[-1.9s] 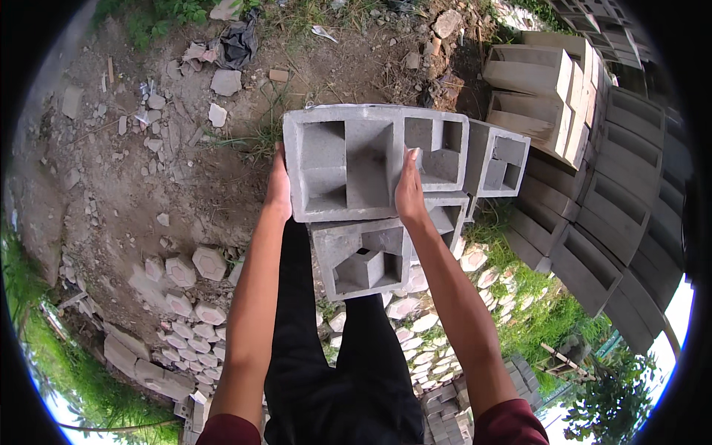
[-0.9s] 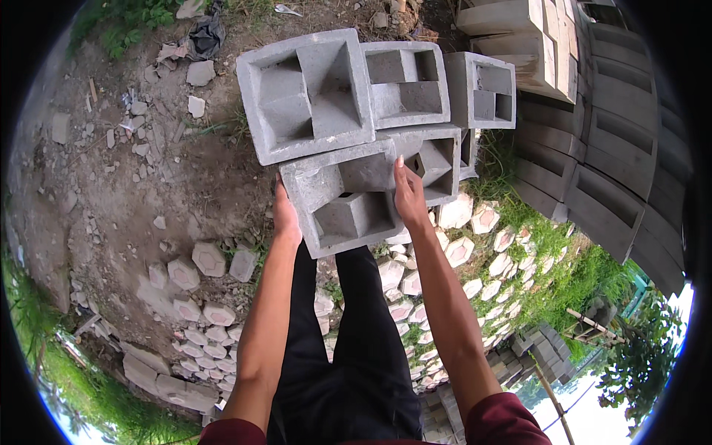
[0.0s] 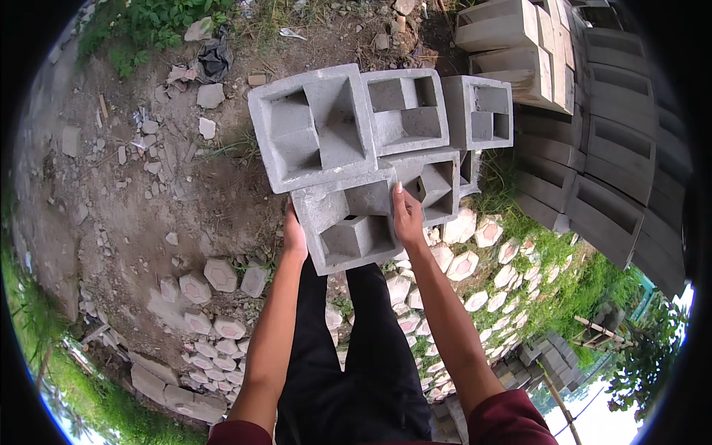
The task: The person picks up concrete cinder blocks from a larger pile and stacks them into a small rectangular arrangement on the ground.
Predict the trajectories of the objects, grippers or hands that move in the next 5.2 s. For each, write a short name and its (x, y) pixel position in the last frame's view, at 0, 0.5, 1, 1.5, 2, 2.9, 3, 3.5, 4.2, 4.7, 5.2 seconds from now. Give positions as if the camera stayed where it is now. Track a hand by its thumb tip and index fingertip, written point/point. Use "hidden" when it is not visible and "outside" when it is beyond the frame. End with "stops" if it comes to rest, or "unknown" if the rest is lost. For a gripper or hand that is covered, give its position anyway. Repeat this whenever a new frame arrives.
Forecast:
left hand: (289, 198)/(305, 190) (275, 234)/(295, 225) (343, 300)/(357, 287) (504, 422)/(498, 417) (452, 409)/(445, 403) (486, 408)/(481, 403) (484, 410)/(480, 405) (483, 419)/(480, 416) (502, 413)/(499, 411) (509, 411)/(506, 409) (502, 414)/(500, 413)
right hand: (399, 186)/(394, 205) (416, 239)/(420, 226) (451, 349)/(447, 331) outside/(469, 440) (428, 423)/(420, 416) (469, 422)/(463, 417) (467, 424)/(461, 421) (469, 429)/(465, 426) (485, 422)/(481, 420) (492, 424)/(490, 421) (488, 419)/(485, 418)

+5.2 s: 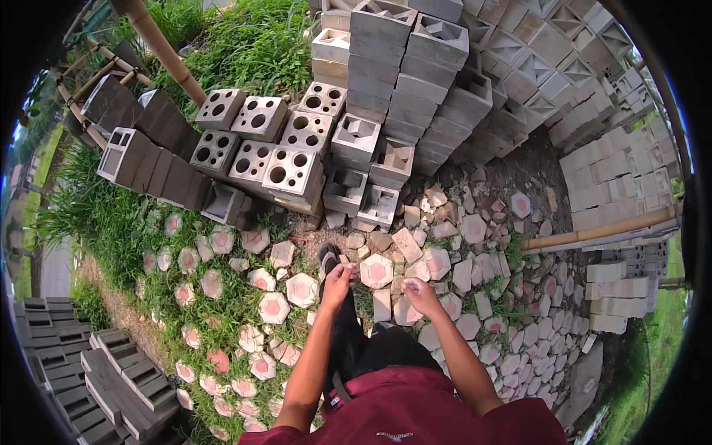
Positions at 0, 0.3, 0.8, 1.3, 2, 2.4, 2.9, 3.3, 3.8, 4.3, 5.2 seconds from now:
gray square concrete block with hourglass pattern: (356, 137) (356, 137) (351, 135) (352, 139) (360, 173) (376, 186) (464, 264) (504, 334) outside stops
left hand: (351, 265)/(356, 267) (331, 209)/(335, 215) (341, 141)/(335, 153) (344, 149)/(343, 153) (335, 185)/(332, 166) (327, 132)/(351, 150) (443, 185)/(451, 213) (518, 259)/(515, 281) unknown
right hand: (403, 285)/(405, 282) (385, 239)/(389, 240) (369, 138)/(382, 141) (367, 143)/(375, 144) (405, 188)/(384, 189) (438, 199)/(408, 185) (527, 304)/(505, 308) (527, 378)/(511, 353) outside outside outside

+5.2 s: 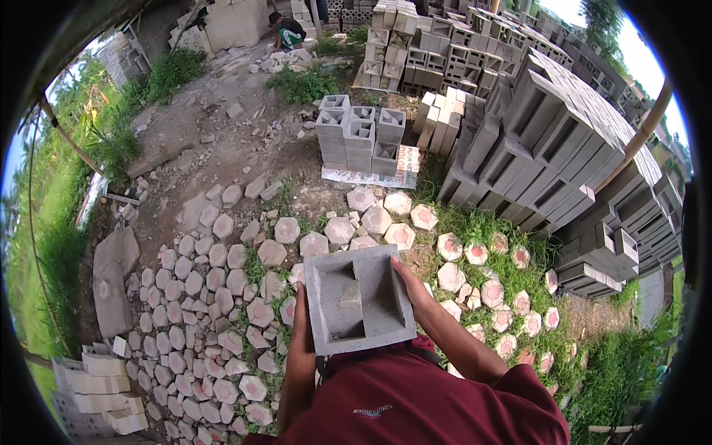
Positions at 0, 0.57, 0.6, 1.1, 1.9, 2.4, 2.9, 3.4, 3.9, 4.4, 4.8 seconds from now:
gray square concrete block with hourglass pattern: (362, 113) (351, 163) (351, 155) (342, 100) (360, 93) (368, 106) (366, 108) (365, 111) (365, 111) (364, 108) (362, 104)
left hand: (298, 283)/(321, 275) (310, 144)/(328, 151) (311, 139)/(328, 146) (317, 83)/(327, 92) (331, 103)/(331, 119) (363, 116)/(361, 121) (362, 114)/(361, 119) (361, 117)/(361, 123) (361, 115)/(361, 122) (358, 114)/(358, 122) (346, 98)/(348, 102)
right hand: (395, 259)/(380, 269) (372, 149)/(371, 151) (371, 146)/(370, 146) (360, 101)/(362, 102) (373, 96)/(376, 97) (379, 108)/(382, 110) (377, 111)/(379, 112) (376, 113)/(378, 114) (377, 115)/(380, 117) (374, 113)/(380, 114) (376, 107)/(377, 110)

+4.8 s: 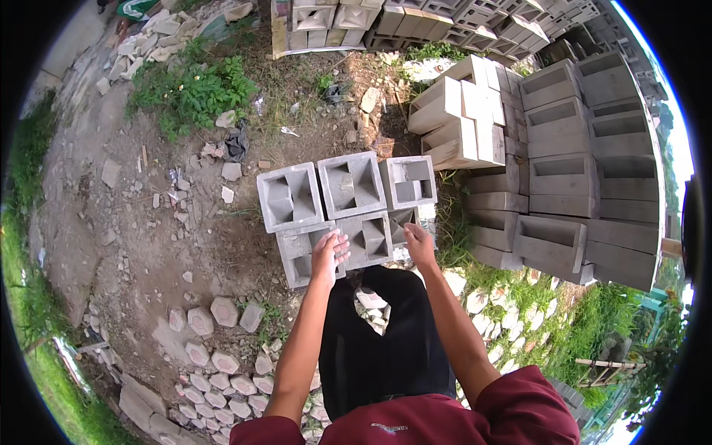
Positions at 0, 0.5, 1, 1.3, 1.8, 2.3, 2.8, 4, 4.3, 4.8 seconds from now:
left hand: (335, 235)/(339, 232) (385, 275)/(389, 275) (505, 369)/(499, 367) (483, 419)/(479, 416) outside outside outside outside outside outside
right hand: (406, 229)/(404, 226) (445, 298)/(443, 290) (486, 400)/(485, 394) (461, 427)/(459, 423) outside outside outside outside outside outside

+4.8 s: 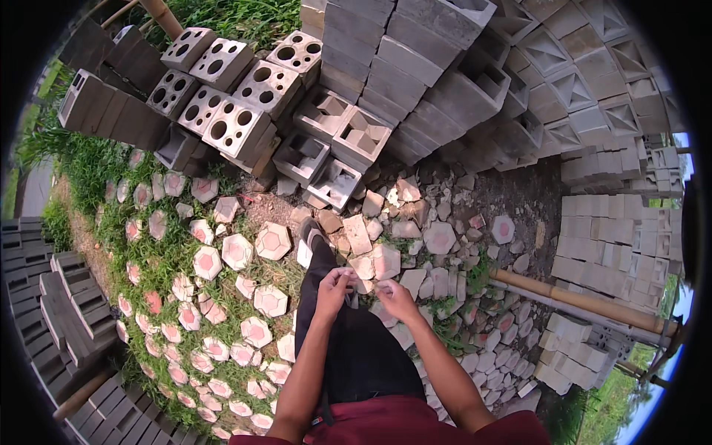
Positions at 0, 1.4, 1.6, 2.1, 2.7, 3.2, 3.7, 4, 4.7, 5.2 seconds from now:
gray square concrete block with four-part pattern: (363, 136) (366, 134) (366, 141) (363, 170) (281, 237) (208, 403) outside outside outside outside
left hand: (346, 272)/(352, 271) (353, 146)/(348, 149) (354, 156)/(348, 159) (321, 178)/(340, 179) (239, 270)/(260, 248) (230, 436)/(222, 403) outside outside outside outside
right hand: (377, 289)/(381, 284) (377, 149)/(381, 147) (382, 158)/(384, 153) (395, 174)/(392, 165) (302, 182)/(295, 197) (156, 359)/(179, 363) (166, 436)/(184, 433) outside outside outside

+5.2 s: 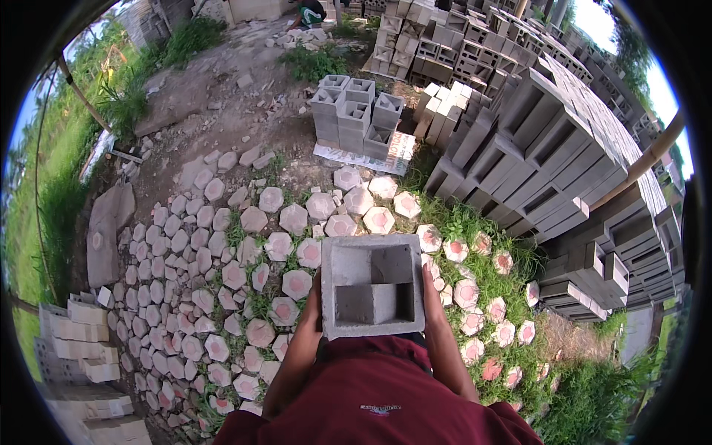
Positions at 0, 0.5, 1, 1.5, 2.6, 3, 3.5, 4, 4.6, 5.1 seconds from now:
gray square concrete block with four-part pattern: (373, 285) (361, 158) (355, 115) (342, 88) (362, 118) stops
left hand: (326, 273)/(339, 269) (320, 148)/(336, 155) (325, 105)/(340, 114) (321, 77)/(330, 87) (341, 123)/(345, 121) (336, 122)/(340, 120) stops
right hand: (428, 266)/(411, 268) (385, 147)/(383, 156) (370, 116)/(371, 118) (354, 91)/(355, 95) (370, 118)/(373, 119) (367, 119)/(370, 120) (376, 107)/(374, 116) stops

